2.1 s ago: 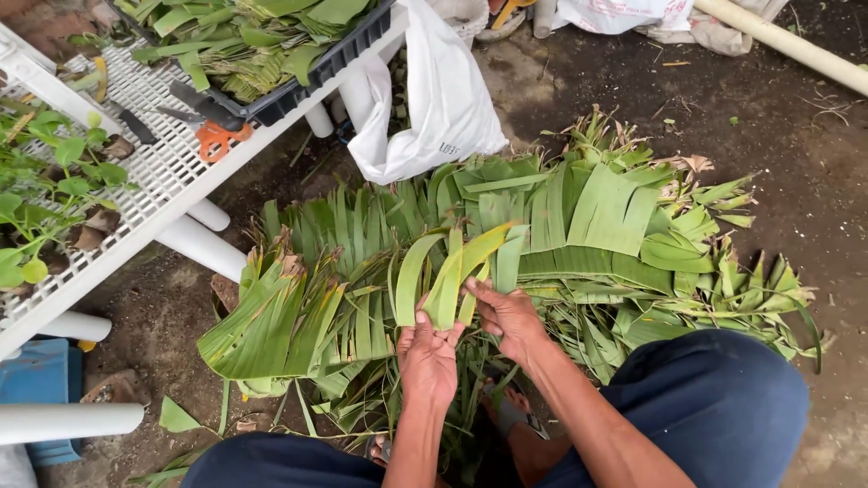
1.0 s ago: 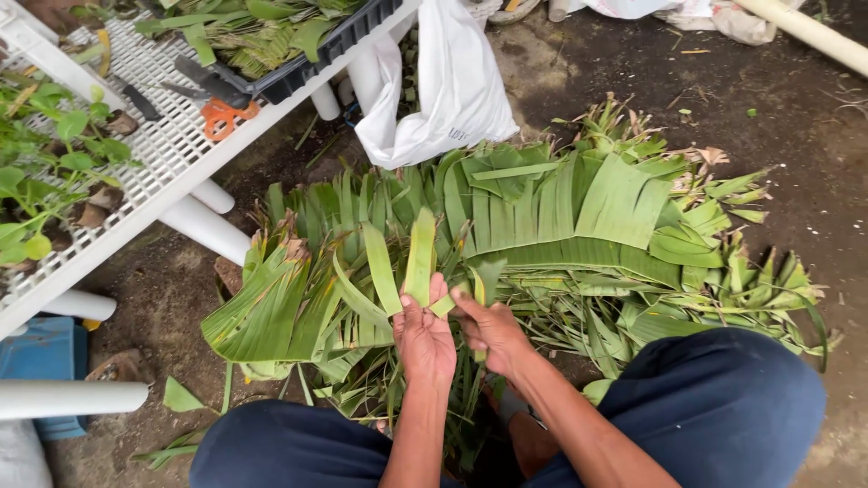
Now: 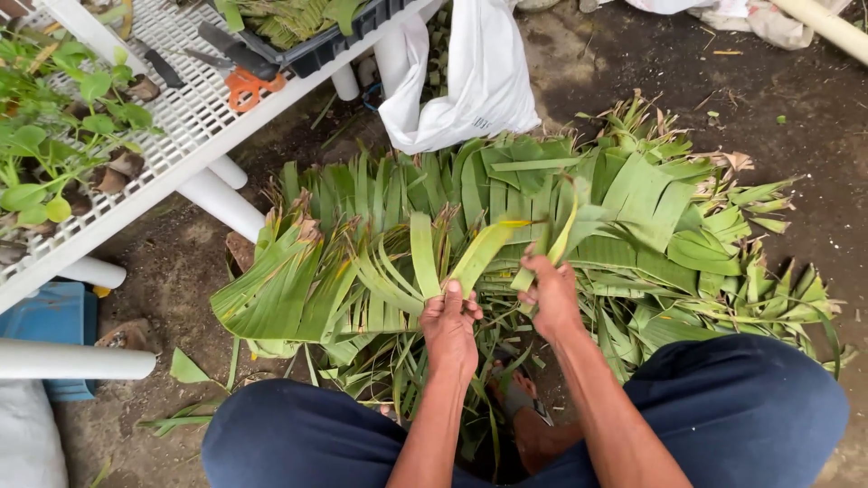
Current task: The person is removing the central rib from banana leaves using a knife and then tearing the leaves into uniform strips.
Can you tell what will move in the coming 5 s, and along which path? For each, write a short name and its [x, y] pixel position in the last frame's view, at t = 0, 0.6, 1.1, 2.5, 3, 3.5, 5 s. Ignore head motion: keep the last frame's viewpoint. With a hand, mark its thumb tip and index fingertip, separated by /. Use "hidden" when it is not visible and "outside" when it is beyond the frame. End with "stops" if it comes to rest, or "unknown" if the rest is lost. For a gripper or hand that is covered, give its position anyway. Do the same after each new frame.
partly torn banana leaf: [429, 268] [434, 261] [441, 263] [421, 266] [431, 264] [423, 267] [460, 273]
bunch of banana leaf strips: [559, 237] [505, 246] [510, 243] [524, 259] [513, 243] [615, 222] [523, 235]
left hand: [449, 280]/[460, 286] [443, 282]/[449, 298] [460, 285]/[459, 300] [417, 286]/[423, 298] [444, 285]/[450, 291] [434, 278]/[458, 278] [468, 279]/[475, 275]
right hand: [528, 255]/[534, 253] [476, 279]/[477, 277] [478, 276]/[481, 280] [505, 262]/[490, 278] [485, 259]/[488, 267] [585, 217]/[584, 223] [491, 267]/[494, 271]

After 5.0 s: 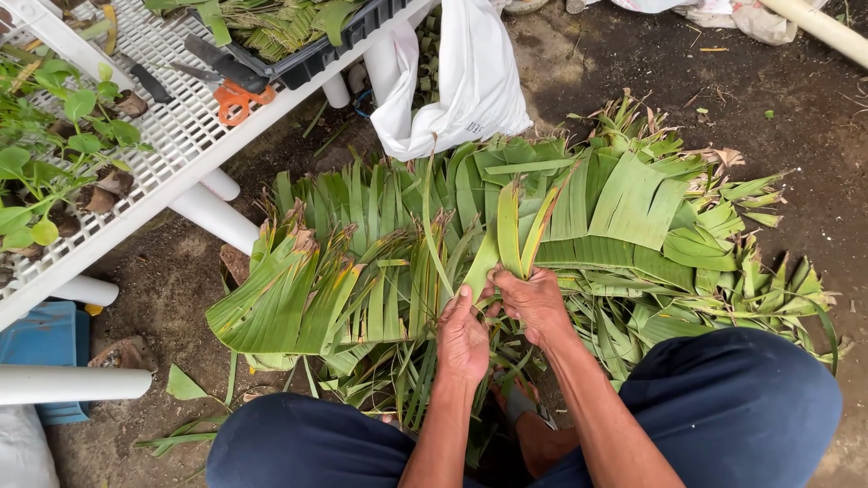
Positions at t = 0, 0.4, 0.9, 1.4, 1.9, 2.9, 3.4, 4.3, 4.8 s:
partly torn banana leaf: [458, 278] [460, 266] [460, 266] [453, 267] [457, 271] [456, 278] [438, 272] [453, 257] [450, 258]
bunch of banana leaf strips: [519, 237] [526, 237] [523, 236] [514, 241] [515, 241] [564, 222] [519, 225] [576, 228] [548, 234]
left hand: [466, 284]/[473, 279] [463, 287]/[468, 290] [461, 293]/[464, 297] [455, 291]/[462, 291] [465, 295]/[464, 309] [461, 289]/[466, 292] [451, 284]/[458, 287] [459, 284]/[467, 290] [462, 287]/[460, 281]
right hand: [489, 271]/[492, 274] [489, 270]/[493, 264] [490, 271]/[489, 268] [484, 280]/[480, 274] [483, 285]/[484, 280] [546, 239]/[543, 243] [491, 261]/[498, 274] [538, 242]/[538, 243] [510, 256]/[497, 267]

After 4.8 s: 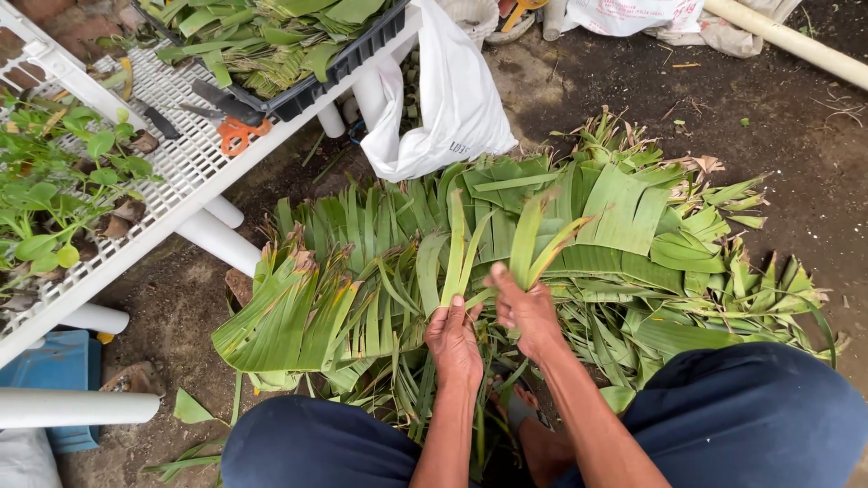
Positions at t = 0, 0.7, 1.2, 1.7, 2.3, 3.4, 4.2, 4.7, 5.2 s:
partly torn banana leaf: [445, 274] [452, 279] [451, 288] [441, 276] [428, 282] [442, 276] [442, 284] [443, 296] [424, 286]
bunch of banana leaf strips: [534, 247] [507, 269] [526, 244] [537, 260] [506, 263] [515, 244] [496, 249] [638, 214] [502, 294]
left hand: [457, 301]/[456, 296] [452, 298]/[453, 293] [434, 293]/[474, 295] [434, 292]/[441, 294] [413, 313]/[418, 310] [436, 294]/[440, 295] [457, 294]/[455, 292] [436, 301]/[439, 299] [411, 304]/[413, 305]
right hand: [499, 268]/[488, 280] [471, 291]/[480, 299] [486, 281]/[497, 281] [496, 274]/[509, 281] [464, 294]/[475, 295] [485, 275]/[479, 276] [470, 285]/[473, 282] [605, 212]/[596, 214] [478, 288]/[462, 306]

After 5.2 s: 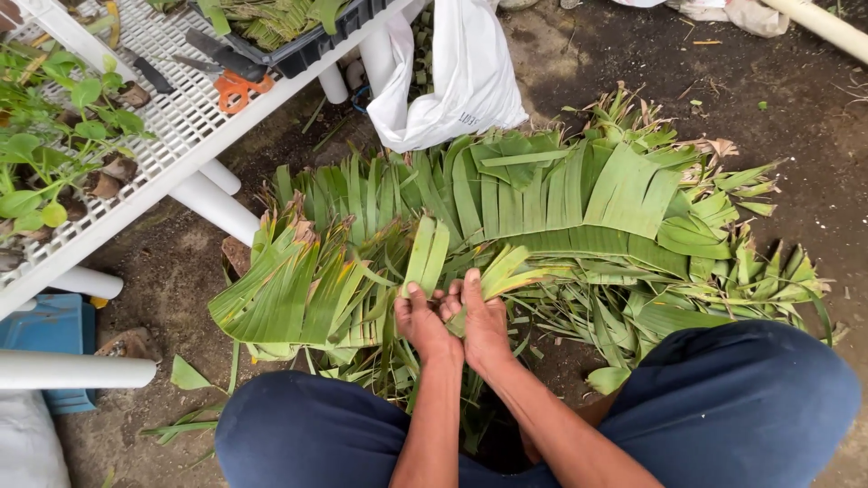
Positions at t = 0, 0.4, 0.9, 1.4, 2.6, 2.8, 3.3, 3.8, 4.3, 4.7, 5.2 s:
partly torn banana leaf: [425, 264] [429, 264] [416, 271] [441, 268] [398, 263] [423, 262] [435, 268] [402, 258] [406, 263] [418, 252] [430, 255]
bunch of banana leaf strips: [505, 274] [501, 240] [557, 227] [523, 236] [520, 235] [491, 235] [509, 246] [521, 228] [531, 227] [579, 196] [490, 222]
left hand: [411, 283]/[413, 284] [420, 281]/[421, 280] [416, 280]/[427, 298] [444, 279]/[451, 292] [423, 286]/[423, 291] [441, 298]/[436, 300] [456, 280]/[478, 280] [422, 275]/[423, 262] [420, 280]/[419, 277] [429, 280]/[422, 278] [440, 282]/[433, 280]
right hand: [480, 267]/[463, 285] [467, 251]/[464, 262] [519, 223]/[522, 231] [483, 244]/[479, 249] [486, 250]/[489, 243] [452, 272]/[465, 278] [472, 258]/[482, 256] [480, 263]/[490, 258] [492, 260]/[501, 254] [525, 232]/[519, 240] [450, 255]/[452, 255]

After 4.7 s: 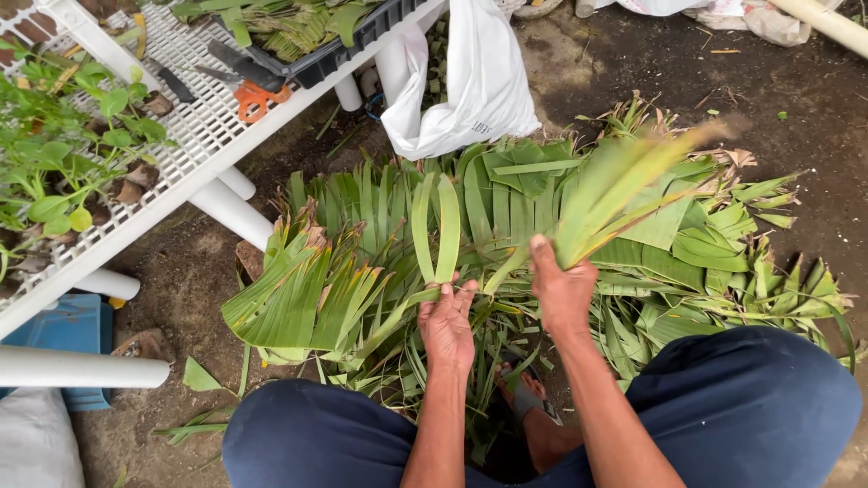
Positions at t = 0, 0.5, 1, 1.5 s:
partly torn banana leaf: [434, 258] [446, 261] stops
bunch of banana leaf strips: [597, 206] [507, 230] stops
left hand: [444, 285]/[438, 283] [455, 288]/[449, 286] [457, 284]/[454, 285] [457, 283]/[456, 278]
right hand: [542, 241]/[536, 248] [467, 261]/[469, 262] [466, 268]/[468, 264] [472, 268]/[475, 273]

